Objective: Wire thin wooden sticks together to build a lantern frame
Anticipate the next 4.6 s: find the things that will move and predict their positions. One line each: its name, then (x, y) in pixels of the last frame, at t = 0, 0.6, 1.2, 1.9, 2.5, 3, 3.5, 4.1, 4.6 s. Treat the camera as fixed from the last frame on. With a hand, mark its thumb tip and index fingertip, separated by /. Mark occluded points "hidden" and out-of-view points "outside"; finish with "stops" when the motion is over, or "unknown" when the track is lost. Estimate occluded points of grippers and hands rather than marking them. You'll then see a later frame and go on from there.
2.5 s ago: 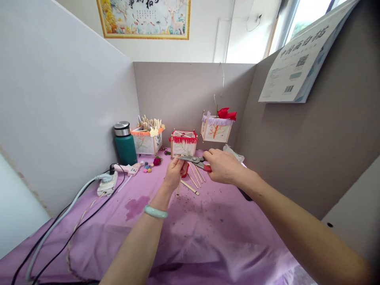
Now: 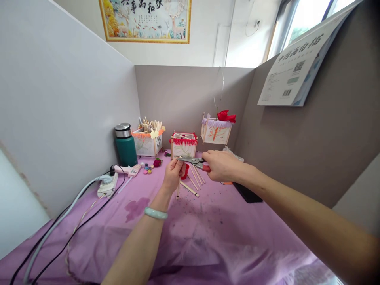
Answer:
red-handled metal shears: hidden hidden hidden hidden (207, 162) (210, 179) (207, 182) stops
wired pair of wooden sticks: (178, 180) (178, 181) (178, 181) (178, 180) (178, 180) (179, 178) (173, 175) (177, 177) (183, 171)
left hand: (184, 159)/(182, 167) (185, 159)/(183, 167) (184, 159)/(186, 163) (184, 159)/(182, 167) (183, 158)/(187, 160) (182, 160)/(187, 158) (173, 160)/(174, 158) (166, 164)/(167, 163) (171, 165)/(173, 163)
right hand: (207, 168)/(207, 165) (206, 170)/(206, 167) (208, 169)/(208, 168) (206, 168)/(208, 166) (209, 174)/(212, 174) (203, 182)/(216, 178) (208, 179)/(216, 178) (187, 185)/(185, 188) (201, 176)/(200, 178)

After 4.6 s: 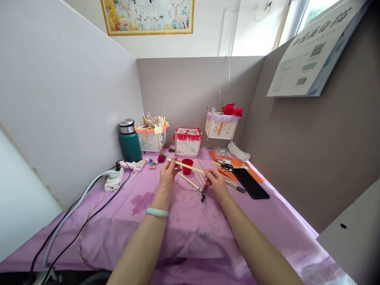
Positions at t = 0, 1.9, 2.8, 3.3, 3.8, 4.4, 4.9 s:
wired pair of wooden sticks: (187, 166) (172, 169) (184, 169) stops
wired pair of wooden sticks: (189, 181) hidden (187, 168) stops
left hand: (175, 160)/(177, 158) (169, 161)/(169, 159) (186, 166)/(187, 162) (187, 162)/(188, 158) (188, 153)/(190, 151) (186, 153)/(188, 150) (186, 154)/(187, 153)

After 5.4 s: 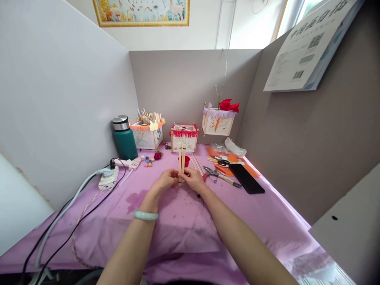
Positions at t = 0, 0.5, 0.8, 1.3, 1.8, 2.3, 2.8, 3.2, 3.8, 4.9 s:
wired pair of wooden sticks: (180, 165) (181, 165) (181, 164) (182, 163) (181, 164) (181, 165) (180, 164) (180, 165) (180, 164) (192, 157)
wired pair of wooden sticks: (183, 165) (184, 165) (184, 164) (185, 163) (184, 164) (184, 165) (183, 164) (183, 165) (183, 164) (194, 159)
left hand: (180, 180)/(180, 175) (180, 182)/(182, 182) (180, 181)/(180, 181) (179, 182)/(180, 183) (179, 183)/(179, 183) (180, 182)/(180, 182) (180, 183)/(181, 183) (180, 182)/(181, 181) (181, 184)/(182, 184) (187, 180)/(187, 181)
right hand: (179, 174)/(180, 177) (180, 174)/(181, 177) (180, 174)/(181, 177) (180, 175)/(180, 176) (180, 175)/(181, 177) (180, 174)/(180, 177) (179, 175)/(180, 178) (179, 175)/(180, 178) (179, 175)/(180, 177) (185, 167)/(186, 170)

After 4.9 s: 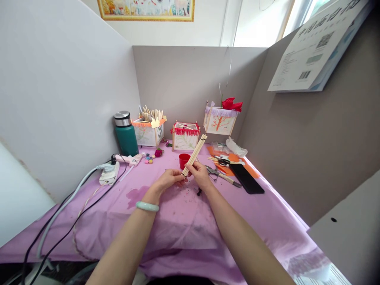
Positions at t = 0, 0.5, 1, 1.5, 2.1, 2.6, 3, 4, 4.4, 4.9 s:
wired pair of wooden sticks: (194, 155) (200, 155) (202, 161) stops
wired pair of wooden sticks: (195, 158) (201, 157) (202, 164) stops
left hand: (188, 178)/(188, 179) (188, 170)/(186, 168) (183, 167)/(181, 165) stops
right hand: (186, 165)/(186, 168) (191, 160)/(189, 161) (191, 162)/(190, 159) (193, 162)/(191, 158) (190, 163)/(188, 160) (192, 162)/(190, 159) stops

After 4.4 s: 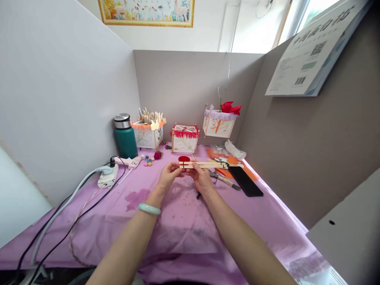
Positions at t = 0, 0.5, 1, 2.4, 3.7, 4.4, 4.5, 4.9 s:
wired pair of wooden sticks: (203, 163) (202, 163) (202, 163) (184, 165) stops
wired pair of wooden sticks: (203, 166) (202, 166) (202, 166) (187, 166) stops
left hand: (184, 168)/(180, 167) (184, 169)/(182, 167) (186, 172)/(184, 174) (186, 169)/(185, 169) stops
right hand: (193, 163)/(191, 160) (193, 164)/(190, 162) (191, 166)/(189, 165) (181, 179)/(179, 179) (182, 186)/(181, 184) (182, 185)/(181, 183) (182, 185)/(181, 183) (183, 186)/(184, 185)

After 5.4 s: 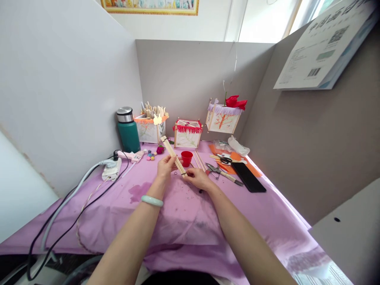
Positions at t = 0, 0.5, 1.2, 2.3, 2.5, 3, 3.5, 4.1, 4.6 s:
right hand: (183, 179)/(185, 179) (187, 174)/(185, 175) (187, 173)/(185, 174) (186, 172)/(187, 172) (186, 172)/(186, 173) (187, 170)/(186, 174) (187, 169)/(188, 172) (191, 173)/(191, 174) (192, 173)/(192, 172)

